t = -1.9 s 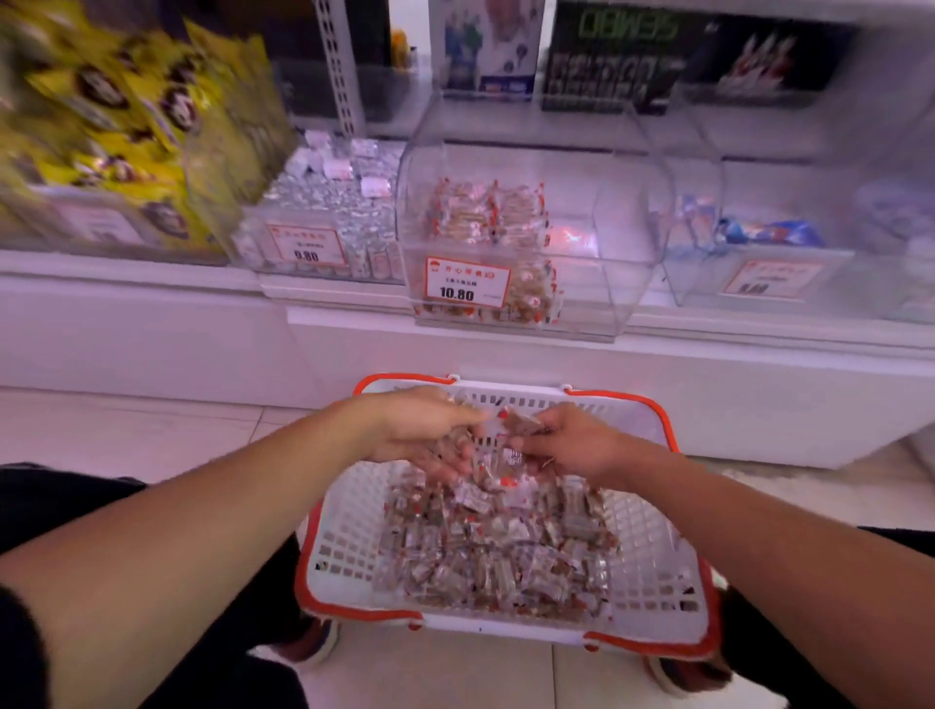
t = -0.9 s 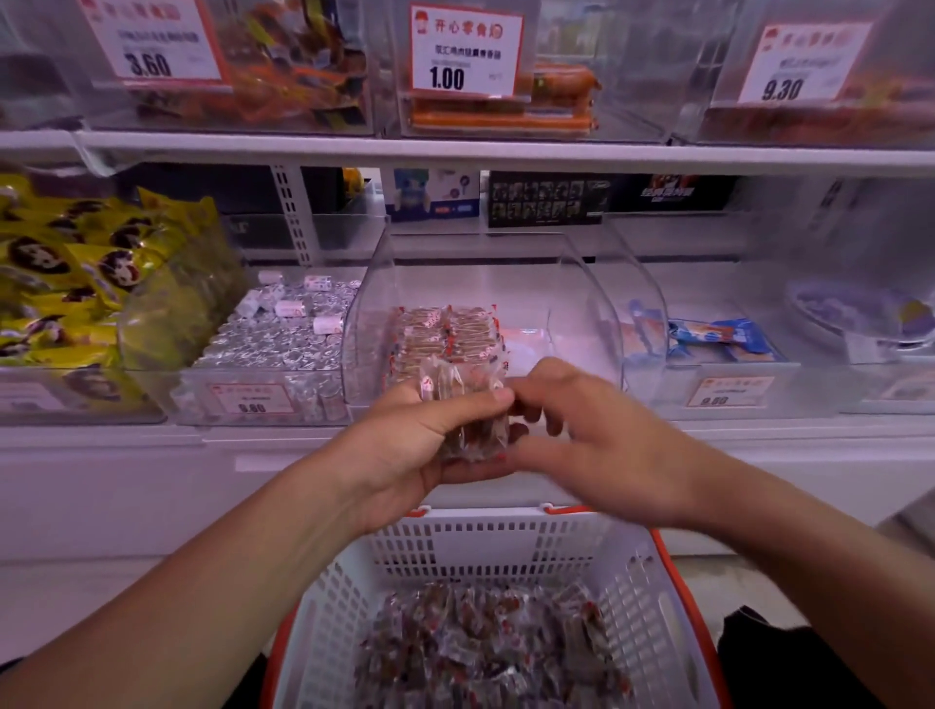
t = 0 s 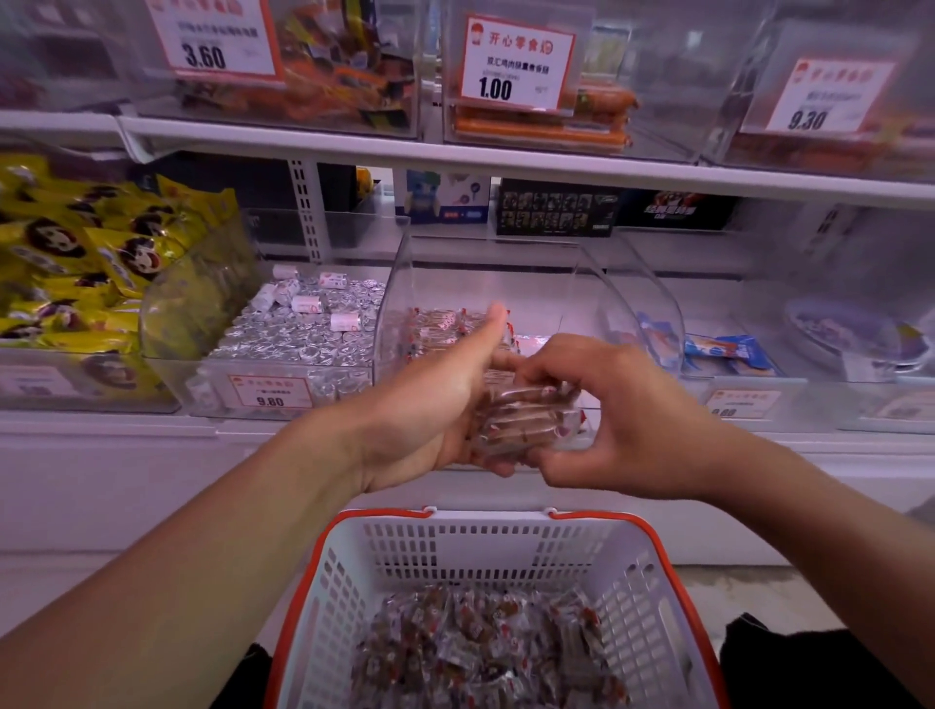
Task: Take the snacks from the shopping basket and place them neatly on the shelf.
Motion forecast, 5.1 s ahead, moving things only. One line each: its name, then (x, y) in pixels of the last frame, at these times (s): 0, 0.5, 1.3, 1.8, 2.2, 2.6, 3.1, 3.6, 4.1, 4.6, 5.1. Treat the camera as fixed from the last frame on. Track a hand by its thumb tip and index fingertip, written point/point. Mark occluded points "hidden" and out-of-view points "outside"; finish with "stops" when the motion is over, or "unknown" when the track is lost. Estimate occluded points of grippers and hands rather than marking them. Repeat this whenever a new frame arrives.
bunch of clear-wrapped brown snacks: (523, 420) (536, 313) (533, 327) (537, 338) stops
bunch of clear-wrapped brown snacks: hidden hidden hidden hidden hidden hidden (418, 681) (437, 593) (523, 451) (529, 450) (524, 467)
left hand: (505, 307)/(548, 383) (479, 372)/(464, 379) (485, 364)/(463, 373) (442, 589)/(416, 592) (452, 702)/outside (443, 674)/(421, 705) (426, 690)/(400, 692) (450, 589)/(452, 602) (522, 388)/(559, 460) (522, 368)/(571, 462) (554, 444)/(567, 477)
right hand: (534, 454)/(523, 409) (527, 327)/(540, 300) (549, 321)/(539, 295) (515, 521)/(527, 545) outside/(548, 703) (476, 694)/(507, 673) (524, 690)/(531, 698) (540, 651)/(489, 558) (551, 461)/(534, 437) (564, 446)/(530, 420) (554, 459)/(531, 407)

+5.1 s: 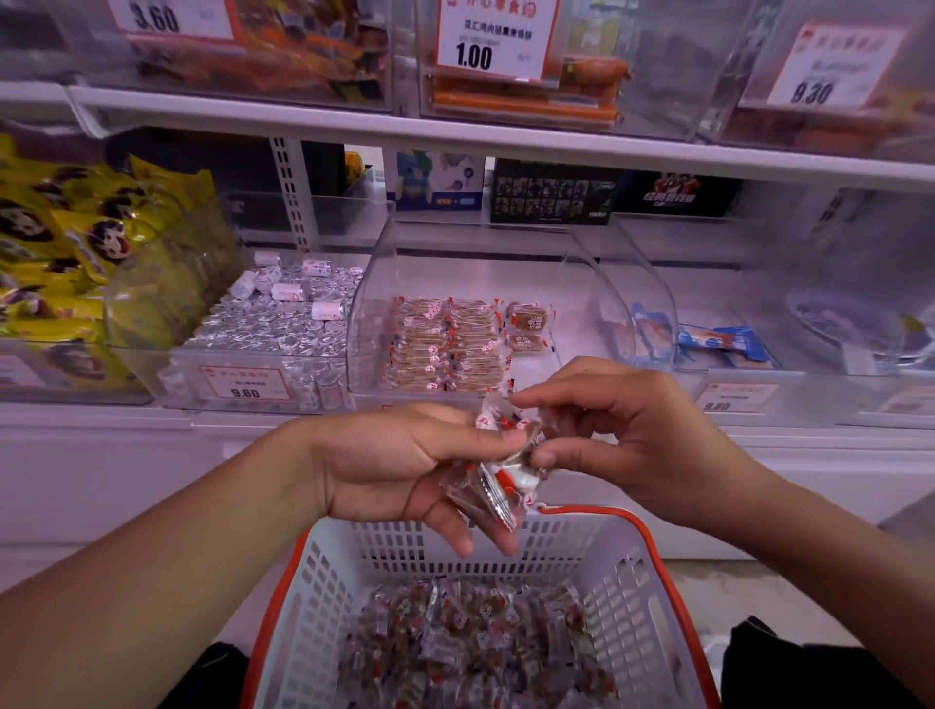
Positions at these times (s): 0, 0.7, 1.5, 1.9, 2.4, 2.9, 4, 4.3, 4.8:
bunch of clear-wrapped brown snacks: (500, 465) (494, 463) (534, 294) (525, 340) (516, 325) (526, 332) (548, 346) stops
left hand: (530, 441)/(546, 475) (493, 535)/(506, 497) (431, 337)/(452, 322) (430, 363)/(447, 363) (426, 366)/(448, 369) (493, 403)/(436, 410) (430, 654)/(422, 624) outside outside
right hand: (532, 457)/(508, 400) (501, 490)/(481, 425) (537, 320)/(543, 294) (538, 371)/(535, 362) (524, 338)/(527, 333) (539, 333)/(535, 311) (503, 674)/(512, 666) outside/(506, 700) outside/(494, 707)

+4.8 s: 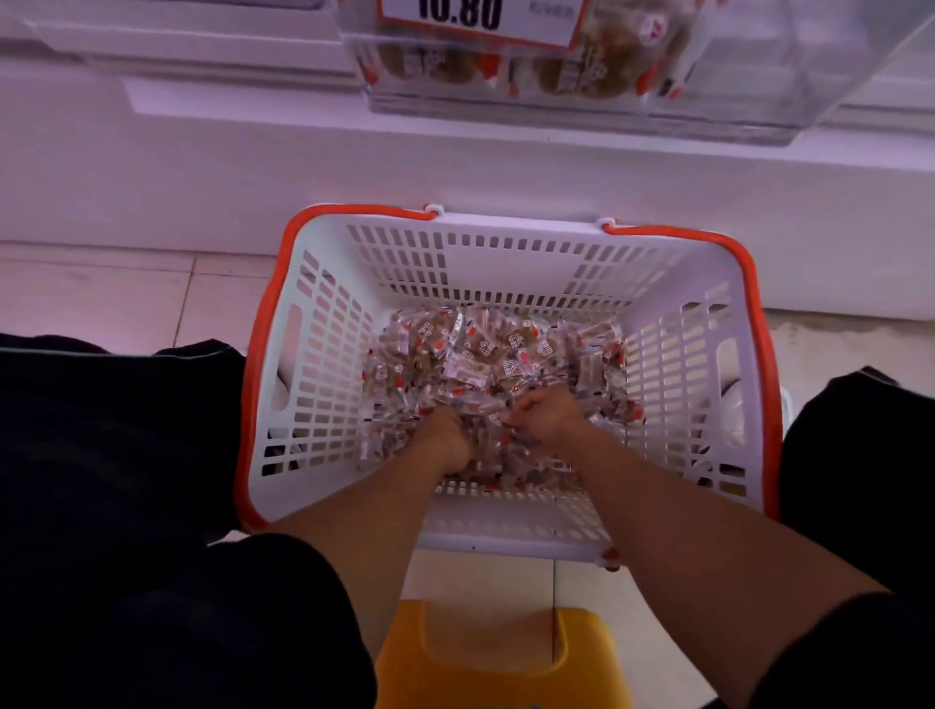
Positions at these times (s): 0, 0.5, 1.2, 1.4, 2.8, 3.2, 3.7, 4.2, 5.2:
bunch of clear-wrapped brown snacks: (482, 436) (457, 447) outside outside outside hidden hidden hidden outside
left hand: (481, 453)/(457, 435) (466, 435)/(463, 424) outside outside outside unknown
right hand: (506, 424)/(516, 422) (566, 433)/(558, 415) outside outside outside (690, 53)/outside unknown

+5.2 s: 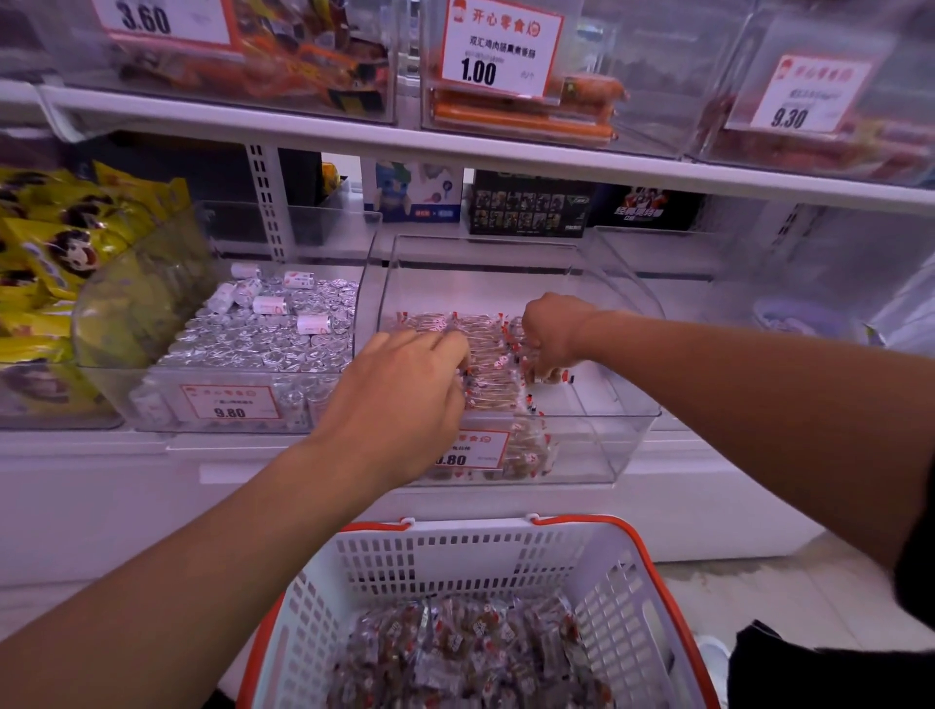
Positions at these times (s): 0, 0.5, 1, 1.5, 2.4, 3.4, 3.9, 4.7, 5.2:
bunch of clear-wrapped brown snacks: hidden hidden hidden (415, 654) (476, 622) (546, 445) (535, 449) (542, 469) (534, 436)
left hand: (463, 365)/(467, 362) (430, 522)/(405, 538) (421, 688)/(362, 640) (398, 670)/(389, 641) (455, 584)/(458, 604) (496, 429)/(519, 436) (531, 422)/(533, 425) (553, 400)/(536, 450) (512, 379)/(481, 368)
right hand: (543, 377)/(546, 351) (546, 414)/(540, 427) (494, 695)/(537, 629) (447, 661)/(457, 654) (542, 627)/(551, 634) (590, 431)/(556, 414) (590, 441)/(579, 414) (562, 513)/(541, 436) (536, 479)/(551, 400)

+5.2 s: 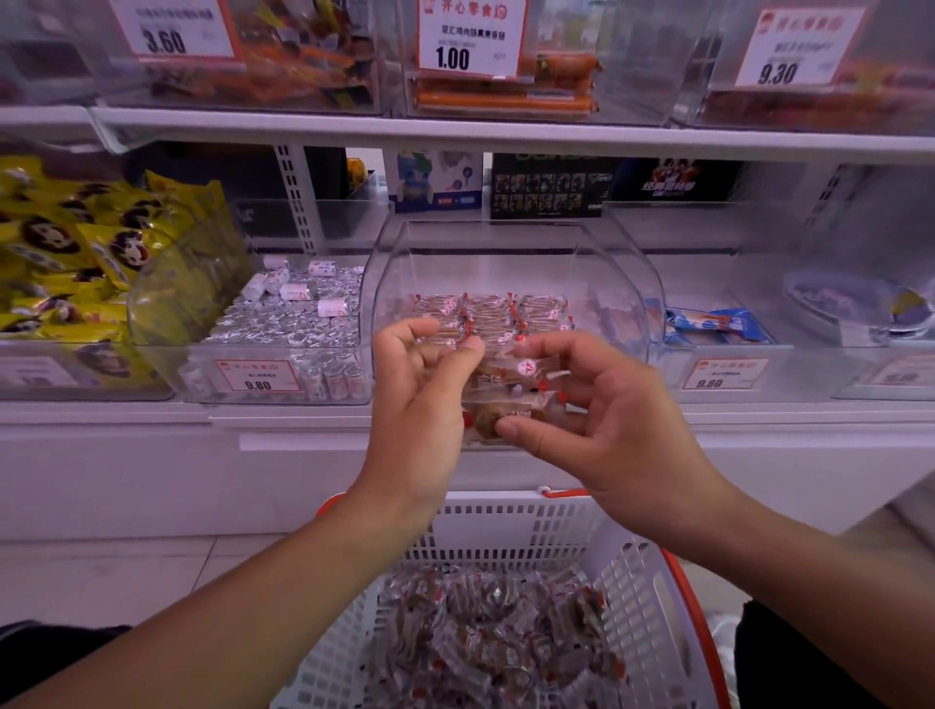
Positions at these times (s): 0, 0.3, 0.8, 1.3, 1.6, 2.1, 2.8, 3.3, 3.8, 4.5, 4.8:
bunch of clear-wrapped brown snacks: (505, 395) (506, 392) (517, 374) (551, 346) (551, 357) (555, 367) stops
bunch of clear-wrapped brown snacks: hidden hidden hidden hidden hidden hidden hidden outside outside (492, 559) (495, 439)
left hand: (481, 342)/(457, 334) (489, 358)/(505, 366) (482, 309)/(505, 348) (459, 326)/(463, 337) (459, 326)/(461, 334) (465, 335)/(460, 348) outside/(400, 708) outside (476, 686)/(477, 688) (475, 595)/(479, 578) (501, 444)/(508, 425)
right hand: (498, 429)/(509, 357) (497, 422)/(503, 324) (516, 411)/(507, 361) (550, 358)/(562, 343) (547, 364)/(536, 331) (567, 318)/(543, 308) outside/(539, 696) (477, 706)/(496, 701) (497, 685)/(497, 694) (514, 549)/(525, 559) (529, 423)/(544, 429)

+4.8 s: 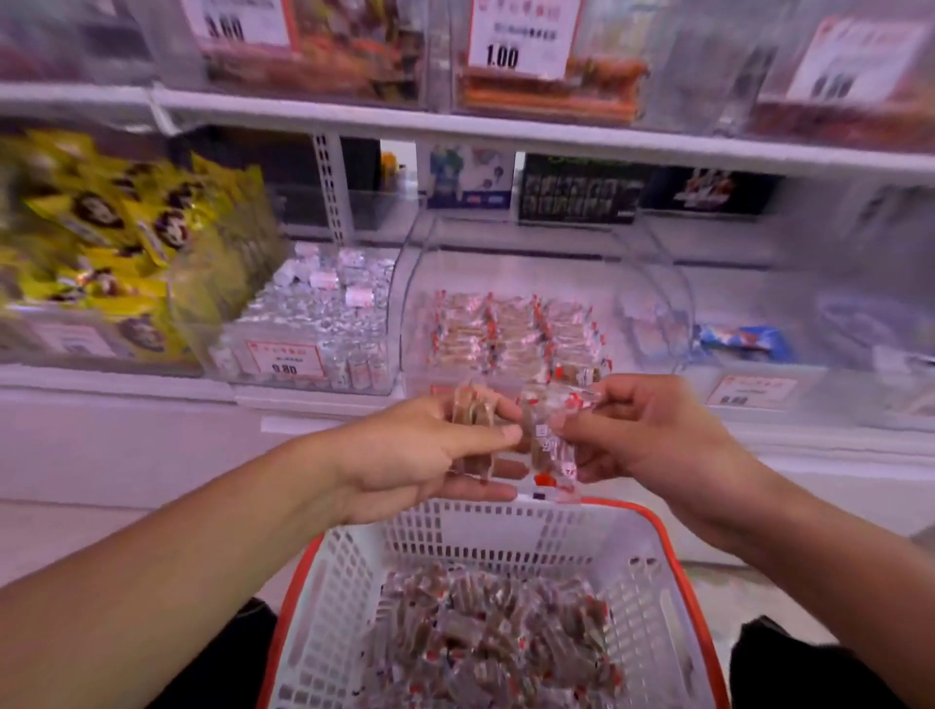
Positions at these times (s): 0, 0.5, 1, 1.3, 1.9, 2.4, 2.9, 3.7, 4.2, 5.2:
bunch of clear-wrapped brown snacks: (519, 434) (499, 392) (533, 437) (552, 390) (588, 340) (573, 369) (563, 359) hidden hidden hidden
bunch of clear-wrapped brown snacks: hidden hidden hidden hidden hidden hidden hidden hidden (459, 687) (524, 487)
left hand: (524, 439)/(532, 422) (553, 439)/(559, 409) (559, 489)/(571, 447) (540, 324)/(559, 379) (512, 313)/(513, 323) (520, 320)/(518, 333) (499, 455)/(461, 466) outside/(371, 649) (406, 702)/(369, 661) (525, 436)/(558, 483)
right hand: (553, 421)/(566, 428) (545, 382)/(533, 364) (559, 453)/(531, 402) (562, 423)/(543, 373) (589, 364)/(587, 330) (584, 384)/(561, 345) (556, 468)/(566, 454) outside/(501, 669) (481, 692)/(491, 685) (562, 485)/(539, 441)

